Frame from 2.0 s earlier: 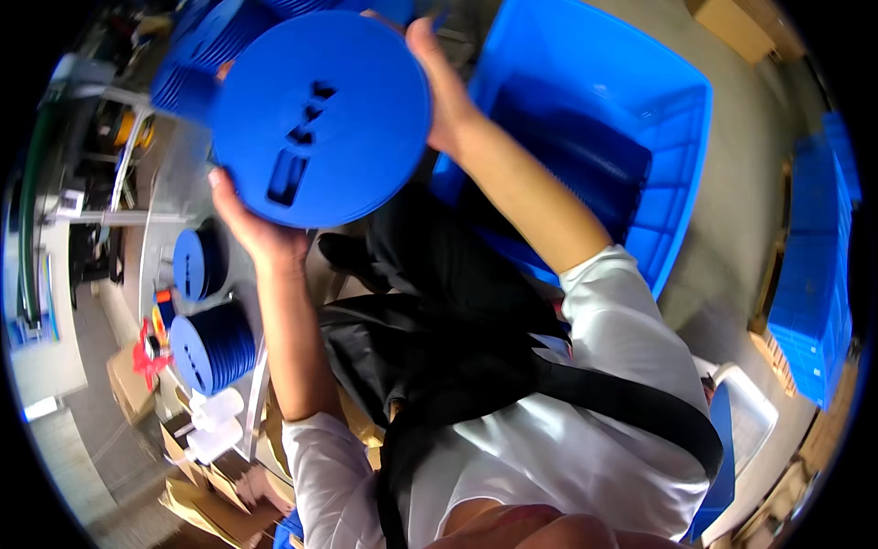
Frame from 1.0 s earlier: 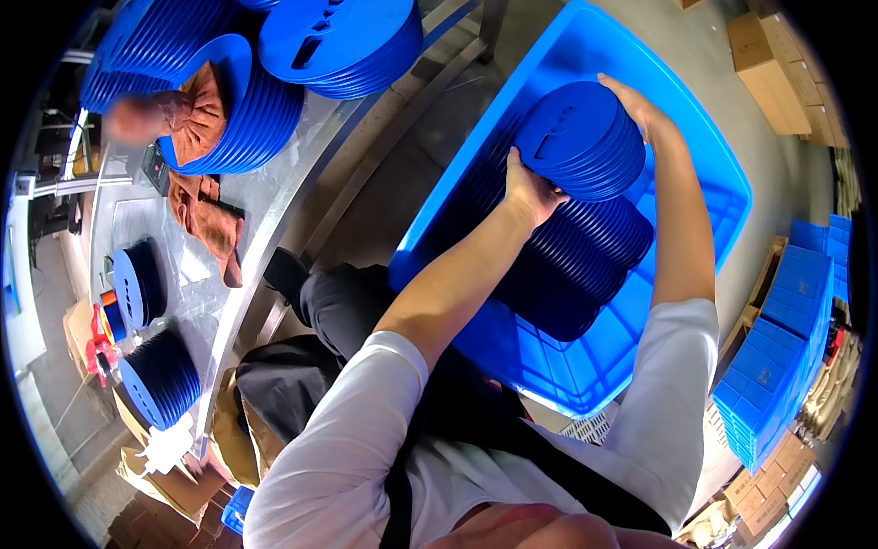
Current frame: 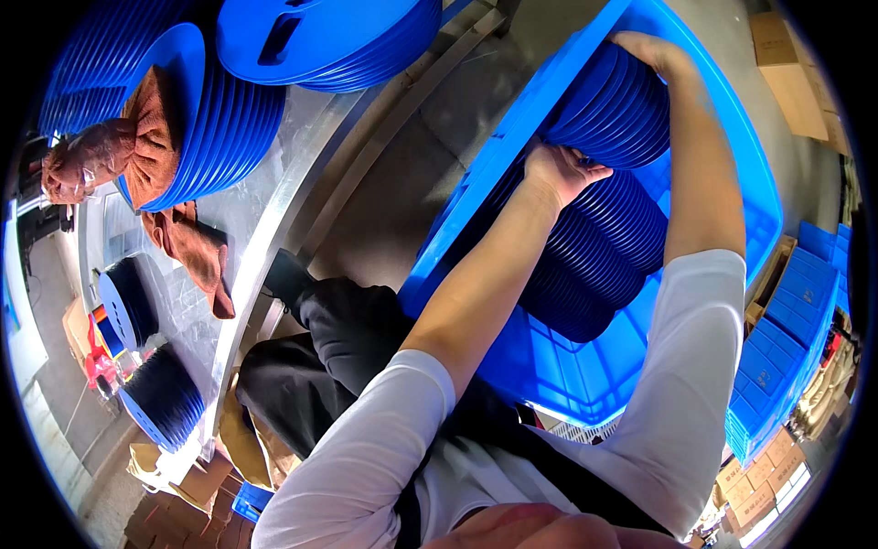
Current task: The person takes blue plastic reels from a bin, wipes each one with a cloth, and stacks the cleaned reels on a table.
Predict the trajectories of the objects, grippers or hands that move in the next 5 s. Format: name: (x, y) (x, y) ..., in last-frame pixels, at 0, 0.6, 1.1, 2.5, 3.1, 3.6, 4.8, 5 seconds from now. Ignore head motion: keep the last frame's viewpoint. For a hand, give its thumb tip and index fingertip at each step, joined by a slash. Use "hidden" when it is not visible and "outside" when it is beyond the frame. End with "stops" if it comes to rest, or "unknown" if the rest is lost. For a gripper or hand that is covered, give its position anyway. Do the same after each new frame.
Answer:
stack of blue plastic reels: (610, 110) (600, 112) (579, 97) stops
blue plastic reel: hidden hidden (621, 152) (668, 266) (666, 266) (652, 240) hidden hidden
left hand: (526, 121)/(579, 125) (511, 132)/(557, 141) (533, 143)/(565, 153) (539, 198)/(553, 196) (555, 205)/(561, 199) (563, 218)/(568, 213) (581, 337)/(588, 310) (593, 343)/(597, 313)
right hand: (597, 36)/(597, 41) (600, 42)/(606, 44) (663, 134)/(667, 123) (672, 249)/(698, 239) (678, 254)/(697, 242) (629, 225)/(666, 230) (609, 83)/(617, 83) (629, 80)/(635, 93)

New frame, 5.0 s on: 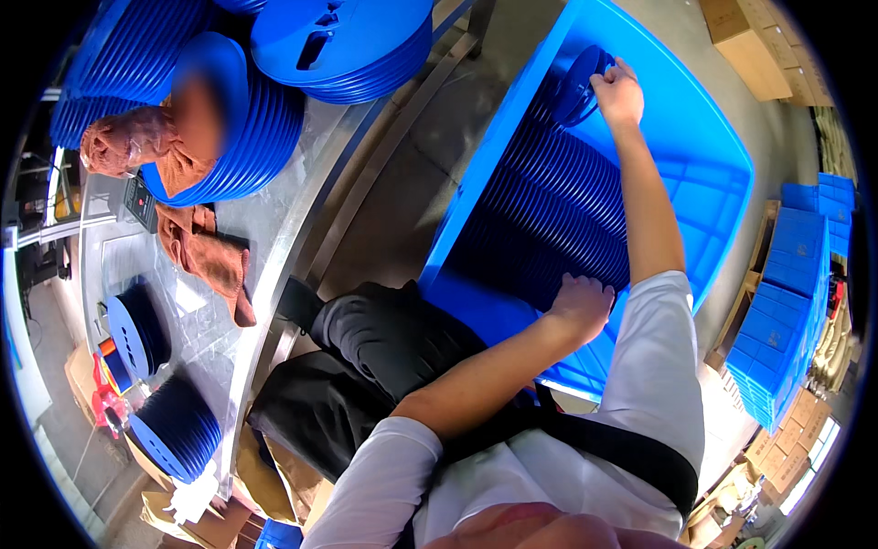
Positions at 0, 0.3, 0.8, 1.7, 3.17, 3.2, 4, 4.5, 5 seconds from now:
tall stack of blue plastic reels: (174, 430) (174, 430) (174, 430) (174, 430) (175, 444) (176, 442) (643, 181) (613, 161) (606, 144)
blue plastic reel: (582, 86) (579, 95) (609, 115) (576, 248) hidden hidden hidden hidden hidden
left hand: (603, 321)/(602, 293) (597, 313)/(596, 285) (597, 319)/(600, 288) (563, 343)/(581, 302) (190, 507)/(159, 442) (188, 509)/(153, 435) (577, 167)/(615, 177) (552, 174)/(590, 186) (541, 174)/(571, 195)
right hand: (595, 78)/(602, 88) (583, 89)/(591, 97) (630, 105)/(633, 116) (572, 226)/(572, 211) (219, 487)/(138, 376) (240, 498)/(140, 367) (680, 133)/(669, 137) (605, 101)/(609, 104) (608, 85)/(620, 98)

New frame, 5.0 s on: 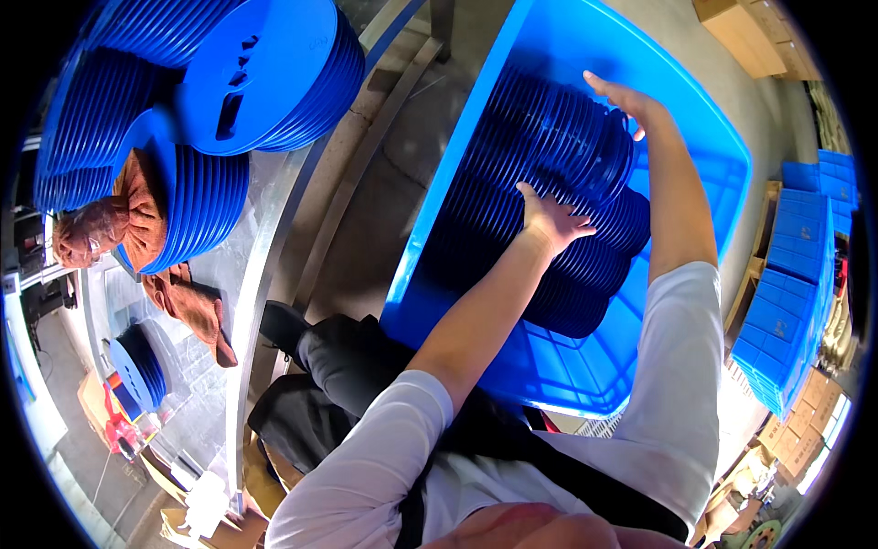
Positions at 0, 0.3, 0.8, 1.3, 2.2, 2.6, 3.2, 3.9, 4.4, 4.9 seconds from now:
tall stack of blue plastic reels: (583, 144) (587, 126) (571, 124) stops
short stack of blue plastic reels: (140, 366) (140, 366) (140, 366) (140, 366) (140, 366) (140, 366) (140, 366) (140, 366) (130, 372) (310, 266)
left hand: (516, 182)/(553, 199) (507, 177)/(529, 182) (443, 172)/(475, 158) (506, 205)/(525, 205) (520, 214)/(535, 216) (523, 214)/(540, 215) (533, 212)/(538, 198) (160, 383)/(162, 382) (148, 414)/(134, 396) (224, 321)/(200, 250)
right hand: (581, 78)/(598, 90) (619, 112)/(632, 107) (597, 137)/(619, 127) (603, 132)/(611, 123) (597, 144)/(599, 151) (633, 129)/(631, 140) (598, 155)/(611, 146) (145, 333)/(143, 301) (133, 350)/(122, 317) (519, 313)/(499, 153)

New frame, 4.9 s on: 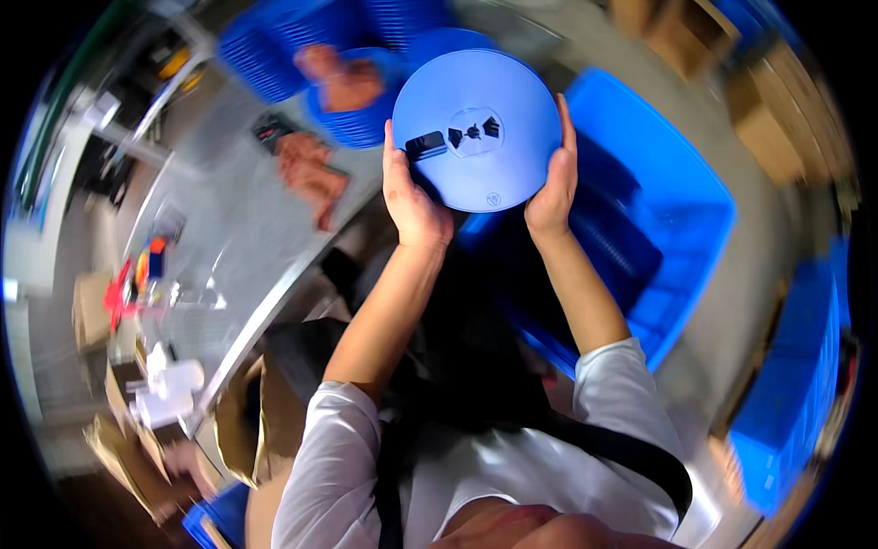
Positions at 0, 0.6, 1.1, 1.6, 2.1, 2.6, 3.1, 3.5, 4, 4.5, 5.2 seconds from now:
short stack of blue plastic reels: (476, 130) (649, 263) (640, 241) (632, 206) stops
blue plastic reel: hidden hidden hidden (654, 222) (490, 165) (272, 306) (267, 315) (269, 312) (271, 316) (262, 323) (668, 227)
black handheld meter: (272, 132) hidden hidden hidden hidden (279, 123) (232, 284) (250, 306) (241, 260) (185, 306) (185, 306)
left hand: (397, 149)/(397, 117) (619, 263)/(625, 270) (613, 248)/(620, 261) (584, 233)/(580, 251) (406, 181)/(449, 170) (261, 353)/(261, 327) (267, 357)/(269, 329) (272, 351)/(270, 323) (275, 359)/(275, 335) (251, 375)/(255, 348) (356, 291)/(371, 274)
right hand: (566, 147)/(562, 107) (681, 240)/(679, 246) (649, 202)/(655, 208) (667, 205)/(676, 200) (573, 175)/(566, 151) (285, 140)/(297, 101) (266, 285)/(229, 261) (278, 313)/(249, 296) (264, 265)/(246, 232) (273, 263)/(273, 282) (670, 228)/(674, 237)

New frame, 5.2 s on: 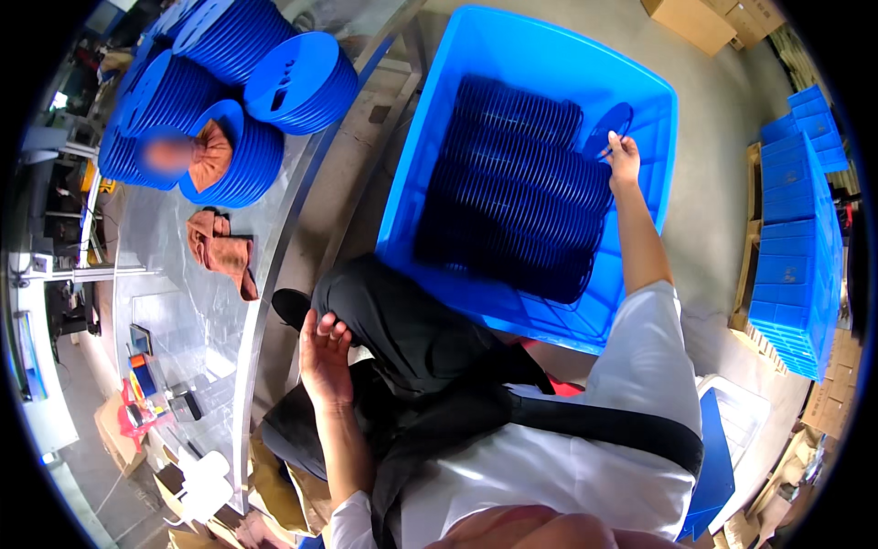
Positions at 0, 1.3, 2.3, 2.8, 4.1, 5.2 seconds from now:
brown cloth wiping pad with handle: (196, 155) (204, 80) (201, 254) (253, 394) (321, 438) (266, 484)
stack of blue plastic reels: (236, 155) (224, 155) (209, 326) (287, 432) (287, 415) (292, 409)
left hand: (304, 337)/(313, 312) (216, 187)/(223, 202) (225, 374)/(209, 342) (315, 451)/(298, 444) (321, 445)/(308, 431) unknown
right hand: (609, 133)/(617, 141) (201, 75)/(207, 83) (210, 217)/(207, 223) (261, 385)/(249, 356) (337, 416)/(319, 421) (278, 467)/(253, 469)

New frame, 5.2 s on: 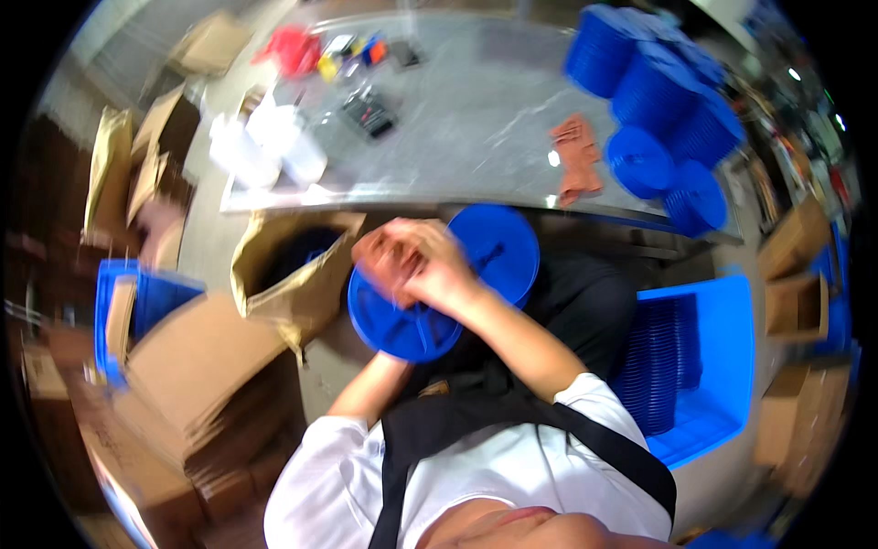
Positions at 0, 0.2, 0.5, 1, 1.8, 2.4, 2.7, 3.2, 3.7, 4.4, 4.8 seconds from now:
brown cloth wiping pad with handle: (390, 261) (459, 335) (490, 269) (441, 266) (540, 250) (447, 290) (515, 256) (478, 234) (558, 244) (437, 364) (488, 312)
right hand: (399, 267)/(397, 239) (472, 336)/(458, 312) (490, 279)/(493, 249) (453, 275)/(439, 247) (491, 265)/(490, 247) (450, 290)/(443, 271) (505, 266)/(515, 244) (479, 249)/(480, 223) (537, 247)/(545, 232) (424, 361)/(422, 335) (494, 314)/(487, 291)

